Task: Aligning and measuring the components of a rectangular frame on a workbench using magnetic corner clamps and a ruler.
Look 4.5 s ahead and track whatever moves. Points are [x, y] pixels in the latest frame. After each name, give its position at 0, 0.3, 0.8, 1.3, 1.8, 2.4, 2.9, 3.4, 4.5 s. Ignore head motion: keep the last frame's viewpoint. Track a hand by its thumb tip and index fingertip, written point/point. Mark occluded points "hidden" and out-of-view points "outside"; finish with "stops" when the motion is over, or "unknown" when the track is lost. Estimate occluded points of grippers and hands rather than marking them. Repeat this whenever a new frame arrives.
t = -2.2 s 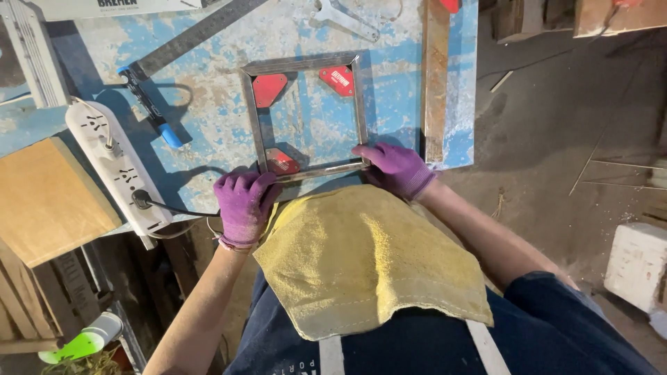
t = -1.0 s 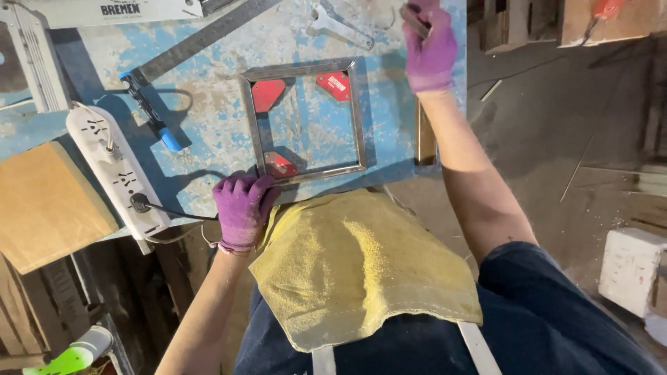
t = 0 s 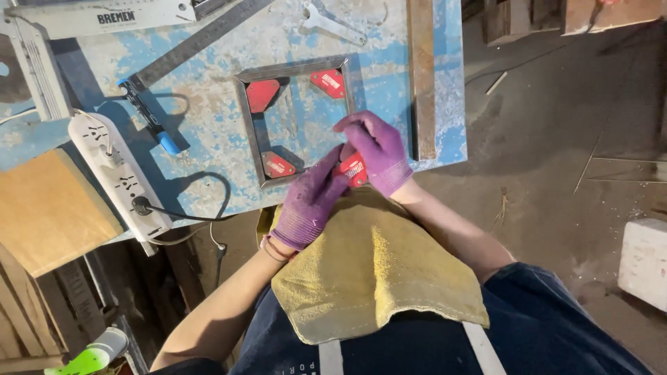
red magnetic corner clamp: [352, 170] [332, 139] [317, 134] [338, 138] [346, 146] stops
left hand: [353, 175]/[344, 150] [319, 150]/[321, 130] [309, 139]/[308, 120] [329, 138]/[327, 135] [342, 146]/[338, 137] [340, 146]/[342, 137] [338, 146]/[349, 131] stops
right hand: [347, 124]/[338, 128] [345, 160]/[344, 114] [367, 142]/[374, 124] [361, 174]/[373, 156] [357, 177]/[372, 154] [351, 175]/[368, 149] [365, 167]/[364, 148] [361, 168]/[361, 145] [360, 168]/[361, 140]

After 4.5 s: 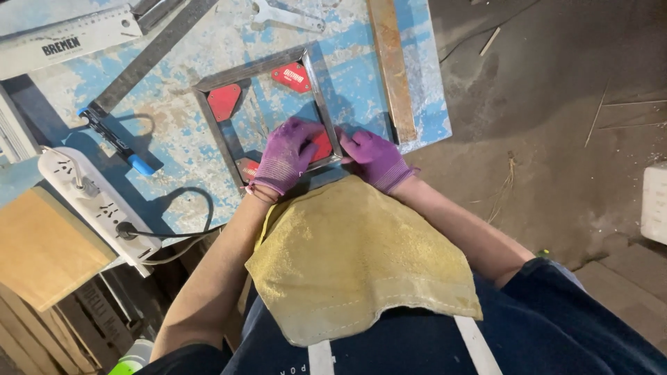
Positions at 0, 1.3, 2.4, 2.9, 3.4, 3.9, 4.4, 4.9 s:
left hand: [316, 146]/[325, 129] [248, 200]/[240, 202] [250, 199]/[236, 202] [185, 119]/[186, 102] [190, 110]/[192, 90] [190, 110]/[193, 92] [190, 112]/[193, 93] [176, 113]/[162, 89]
right hand: [342, 162]/[339, 133] [337, 167]/[324, 127] [311, 69]/[299, 51] [311, 70]/[298, 46] [307, 72]/[293, 53] [306, 71]/[293, 51] [310, 72]/[294, 50] [311, 67]/[301, 44]

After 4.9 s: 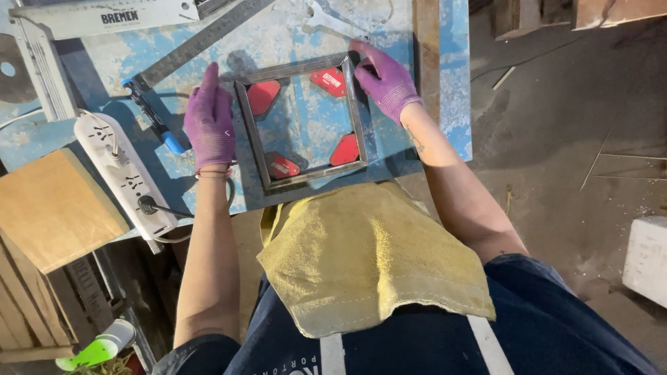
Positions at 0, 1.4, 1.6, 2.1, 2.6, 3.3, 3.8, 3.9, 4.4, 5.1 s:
white Bremen try square: [95, 19] [95, 19] [95, 19] [95, 19] [95, 19] [98, 14] [209, 95] [248, 119] [263, 114] [334, 108]
left hand: [219, 91]/[211, 65] [222, 112]/[222, 95] [281, 189]/[249, 157] [277, 189]/[261, 178] [275, 188]/[264, 174] [89, 55]/[25, 40] [157, 77]/[140, 1] [219, 91]/[224, 34] [236, 57]/[259, 37] [316, 57]/[338, 37]
right hand: [358, 68]/[351, 45] [411, 123]/[426, 99] [369, 173]/[378, 148] [366, 167]/[375, 157] [371, 164]/[374, 160] [364, 164]/[371, 170] [362, 165]/[372, 163] [362, 164]/[372, 167] [364, 167]/[372, 162] [356, 192]/[370, 157]

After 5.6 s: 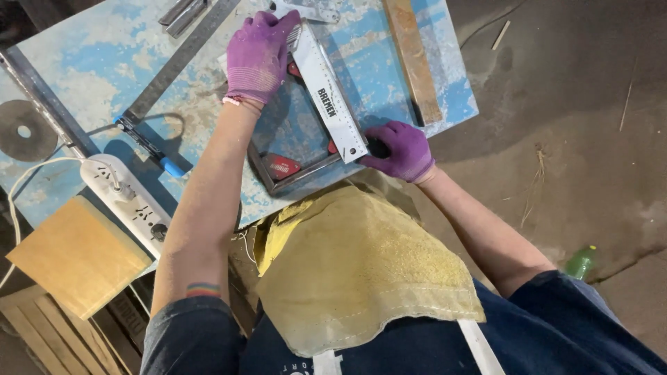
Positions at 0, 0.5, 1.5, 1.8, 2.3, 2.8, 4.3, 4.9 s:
white Bremen try square: [319, 82] [321, 83] [321, 83] [322, 83] [322, 81] [323, 82] [265, 94] [266, 88]
left hand: [277, 38]/[296, 17] [300, 40]/[299, 14] [300, 39]/[303, 16] [300, 40]/[305, 15] [300, 37]/[304, 14] [300, 41]/[303, 17] [218, 137]/[195, 119] [216, 124]/[199, 109]
right hand: [358, 158]/[365, 133] [355, 160]/[364, 133] [354, 159]/[365, 131] [354, 158]/[365, 133] [352, 160]/[366, 132] [328, 64]/[327, 43] [349, 31]/[332, 39] [340, 55]/[336, 37]

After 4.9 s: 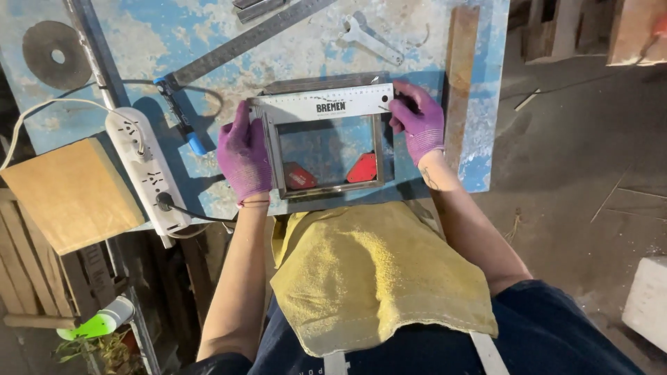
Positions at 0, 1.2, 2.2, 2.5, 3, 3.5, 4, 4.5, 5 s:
white Bremen try square: [312, 106] [306, 104] [306, 103] [305, 102] [305, 102] [305, 101] [323, 131] [356, 156] [356, 155]
left hand: [254, 122]/[243, 103] [248, 118]/[236, 95] [273, 120]/[233, 94] [271, 118]/[233, 93] [274, 130]/[233, 93] [272, 130]/[232, 94] [256, 160]/[247, 121] [307, 152]/[305, 129] [275, 120]/[273, 120]
right hand: [390, 104]/[394, 86] [378, 91]/[383, 77] [380, 90]/[383, 75] [379, 89]/[383, 74] [381, 88]/[386, 71] [378, 88]/[382, 71] [387, 114]/[392, 103] [378, 168]/[381, 138] [307, 111]/[283, 70]

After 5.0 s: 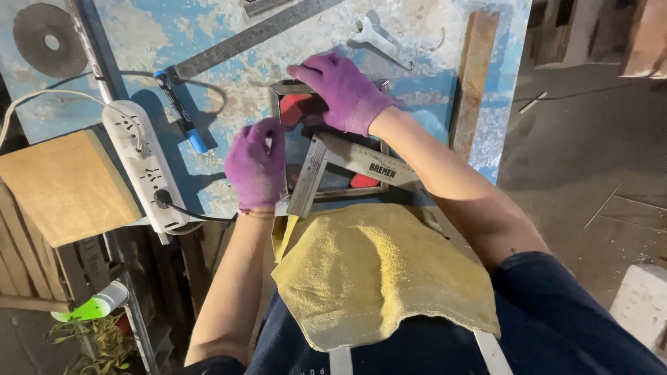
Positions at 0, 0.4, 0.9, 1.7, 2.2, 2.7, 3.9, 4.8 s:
white Bremen try square: [363, 161] [363, 161] [363, 161] [363, 161] [363, 161] [363, 161] [302, 68] [317, 106]
left hand: [281, 123]/[279, 123] [299, 120]/[261, 89] [295, 119]/[261, 89] [295, 118]/[262, 89] [300, 119]/[262, 89] [295, 127]/[262, 90] [253, 156]/[210, 119] [263, 151]/[247, 130]
right hand: [314, 113]/[291, 70] [304, 112]/[280, 77] [304, 114]/[289, 79] [304, 113]/[283, 81] [299, 123]/[270, 78] [296, 113]/[272, 59] [366, 81]/[415, 5] [391, 102]/[397, 87]

